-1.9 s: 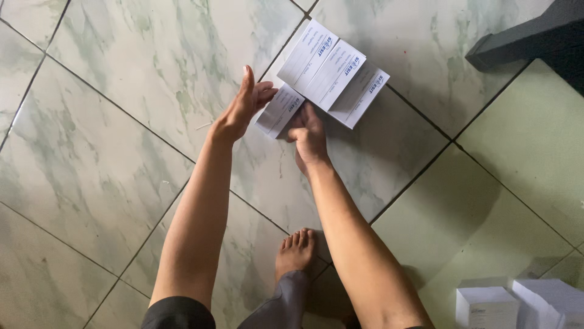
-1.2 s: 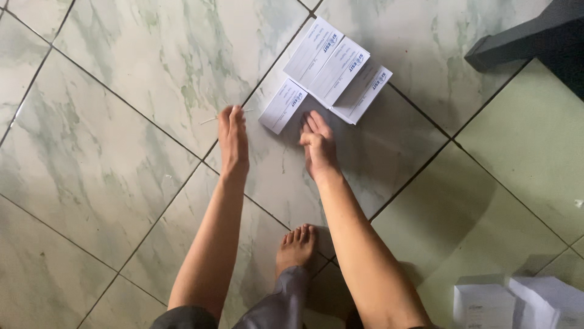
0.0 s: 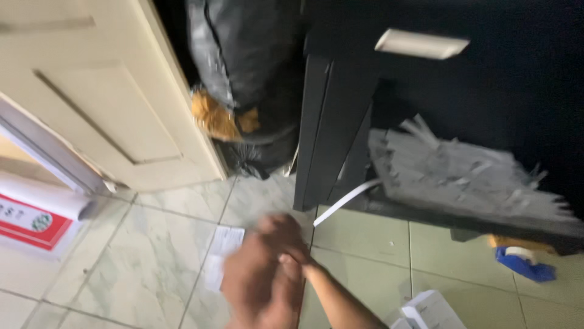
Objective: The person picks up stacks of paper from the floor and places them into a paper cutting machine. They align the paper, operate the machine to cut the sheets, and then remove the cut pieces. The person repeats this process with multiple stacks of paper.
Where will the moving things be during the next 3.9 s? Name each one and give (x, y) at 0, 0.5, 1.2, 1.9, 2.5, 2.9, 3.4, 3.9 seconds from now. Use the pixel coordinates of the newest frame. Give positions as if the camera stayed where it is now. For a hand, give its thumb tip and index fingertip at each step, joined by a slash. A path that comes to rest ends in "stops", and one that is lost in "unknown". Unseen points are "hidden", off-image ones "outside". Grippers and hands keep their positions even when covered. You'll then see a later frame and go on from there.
right hand: (285, 278)/(289, 279) outside outside outside outside outside outside outside

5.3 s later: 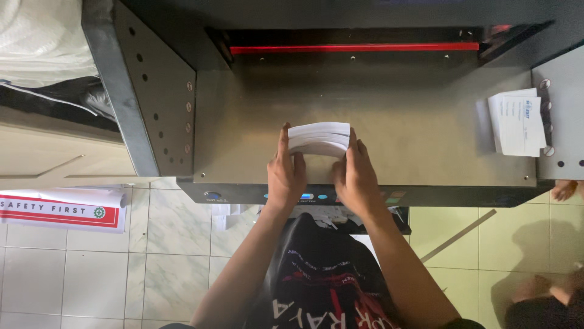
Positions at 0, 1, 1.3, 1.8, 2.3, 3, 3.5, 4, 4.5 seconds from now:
stack of white printed cards: (318, 139) (322, 138) (329, 149) (328, 172) (323, 171) (329, 130) (322, 118) (302, 55) hidden
left hand: (296, 161)/(288, 132) (302, 157)/(298, 137) (317, 195)/(309, 134) (347, 223)/(317, 127) (321, 214)/(306, 111) (309, 146)/(306, 115) (300, 134)/(297, 111) (290, 66)/(277, 51) (288, 38)/(284, 26)
right hand: (341, 167)/(352, 135) (345, 157)/(351, 142) (355, 166)/(347, 147) (359, 184)/(340, 171) (374, 188)/(343, 171) (353, 150)/(358, 130) (344, 135)/(351, 116) (322, 62)/(324, 63) (329, 34)/(336, 19)

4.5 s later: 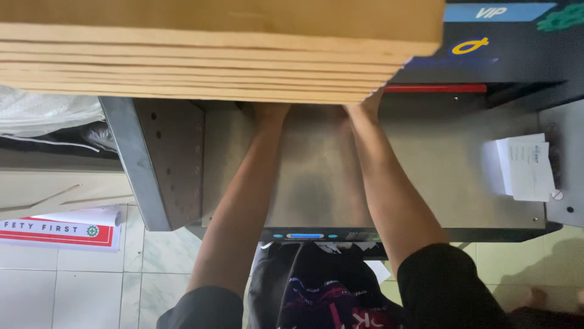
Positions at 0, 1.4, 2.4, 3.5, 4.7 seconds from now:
left hand: (298, 78)/(294, 65) (309, 109)/(305, 83) (303, 87)/(284, 64) (285, 90)/(285, 103) (217, 252)/(206, 235)
right hand: (338, 73)/(345, 58) (339, 116)/(336, 87) (328, 92)/(346, 67) (342, 97)/(345, 96) (508, 254)/(545, 238)

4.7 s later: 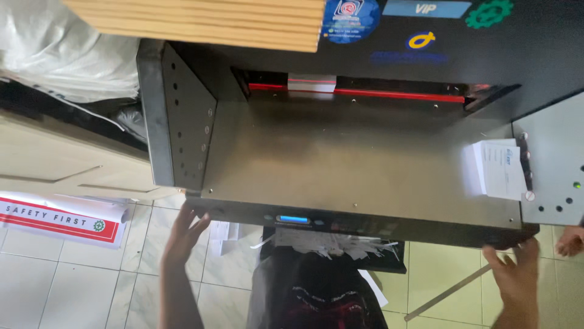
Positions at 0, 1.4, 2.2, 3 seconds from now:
right hand: (489, 255)/(524, 240) (492, 246)/(506, 241) (494, 248)/(509, 239) (495, 246)/(510, 240)

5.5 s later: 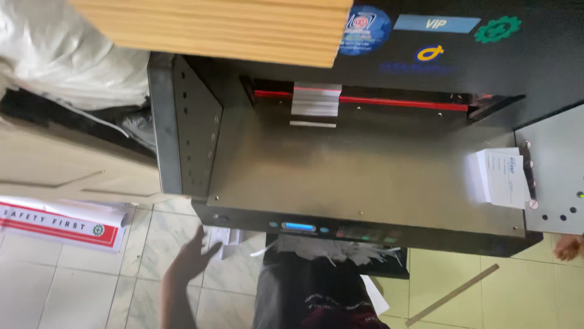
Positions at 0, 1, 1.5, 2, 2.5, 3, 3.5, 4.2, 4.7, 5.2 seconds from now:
stack of white printed cards: (317, 90) (316, 103) (332, 120) (269, 199) (270, 173) (267, 176) (276, 185) (320, 185) (318, 187) (317, 180)
bunch of white paper offcut strips: (314, 109) (314, 109) (312, 114) (310, 119) (301, 135) (314, 241) (335, 253) hidden hidden hidden
left hand: (222, 251)/(203, 230) (308, 92)/(299, 85) (317, 115)/(308, 99) (260, 197)/(270, 194) (254, 182)/(255, 173) (249, 185)/(251, 175) (265, 201)/(264, 195) (308, 210)/(294, 176) (305, 210)/(285, 177) (300, 201)/(293, 177)
right hand: (443, 318)/(431, 321) (331, 93)/(339, 98) (349, 124)/(351, 113) (309, 146)/(325, 101) (310, 147)/(315, 132) (336, 248)/(331, 241) (333, 268)/(337, 264) (332, 208)/(340, 176) (342, 209)/(345, 180) (341, 201)/(341, 178)

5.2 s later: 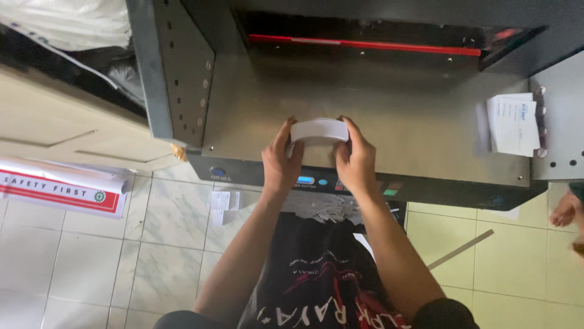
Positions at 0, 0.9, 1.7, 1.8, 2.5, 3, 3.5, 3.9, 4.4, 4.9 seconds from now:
stack of white printed cards: (318, 131) (268, 249) (245, 304) (253, 308) (228, 300) (209, 243) (212, 230) (214, 225) (215, 223) (215, 220)
left hand: (300, 148)/(293, 123) (249, 254)/(257, 235) (225, 317)/(234, 299) (232, 325)/(241, 306) (222, 323)/(219, 308) (196, 255)/(202, 255) (212, 230)/(212, 228) (216, 225)/(215, 222) (218, 224)/(212, 219) (223, 228)/(207, 219)
right hand: (343, 149)/(344, 125) (288, 261)/(291, 245) (254, 319)/(257, 306) (263, 325)/(265, 309) (238, 301)/(235, 300) (218, 250)/(219, 244) (230, 237)/(231, 236) (243, 240)/(243, 239) stops

